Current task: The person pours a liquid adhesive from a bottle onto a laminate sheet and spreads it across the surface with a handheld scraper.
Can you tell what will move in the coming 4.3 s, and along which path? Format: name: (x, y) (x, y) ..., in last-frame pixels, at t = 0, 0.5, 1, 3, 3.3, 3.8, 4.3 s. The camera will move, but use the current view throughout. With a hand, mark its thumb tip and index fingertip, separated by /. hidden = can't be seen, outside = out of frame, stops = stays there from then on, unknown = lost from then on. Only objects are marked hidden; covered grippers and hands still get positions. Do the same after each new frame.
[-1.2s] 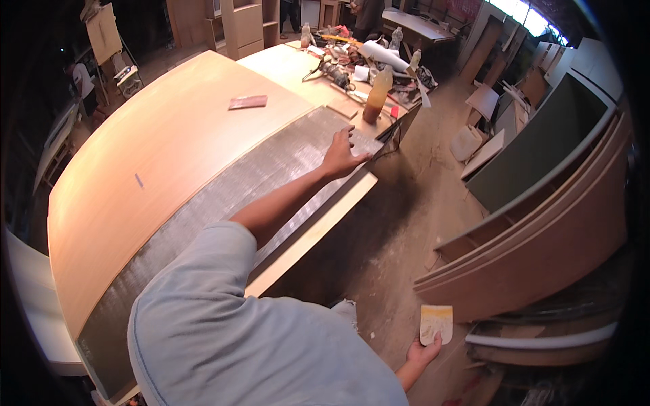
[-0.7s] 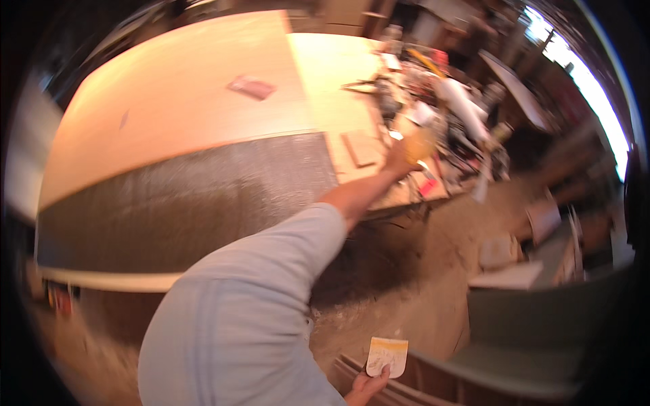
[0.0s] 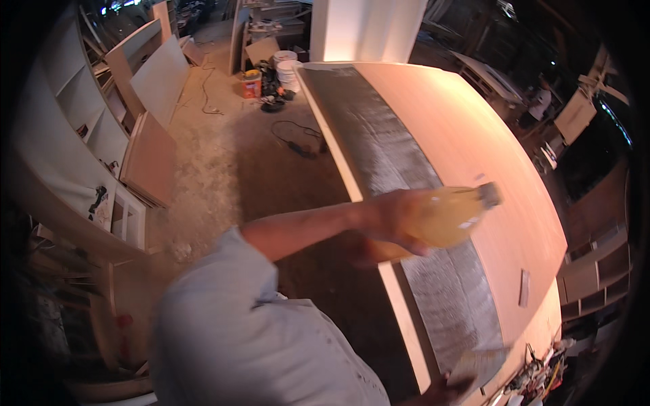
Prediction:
plastic bottle of amber adhesive: (429, 222) (243, 82) (285, 28) (385, 61) (394, 62) (384, 51) (384, 51)
white scraper with yellow-stained edge: (477, 367) (385, 151) (365, 83) (342, 67) (345, 69) (343, 77) (357, 73)
left hand: (425, 260)/(447, 215) (242, 103)/(260, 85) (287, 39)/(303, 36) (397, 63)/(401, 60) (399, 70)/(405, 66) (324, 76)/(325, 78) (321, 82)/(319, 84)
right hand: (457, 354)/(476, 355) (383, 160)/(387, 157) (362, 87)/(366, 88) (338, 69)/(343, 68) (345, 68)/(347, 70) (342, 78)/(343, 78) (358, 74)/(360, 75)

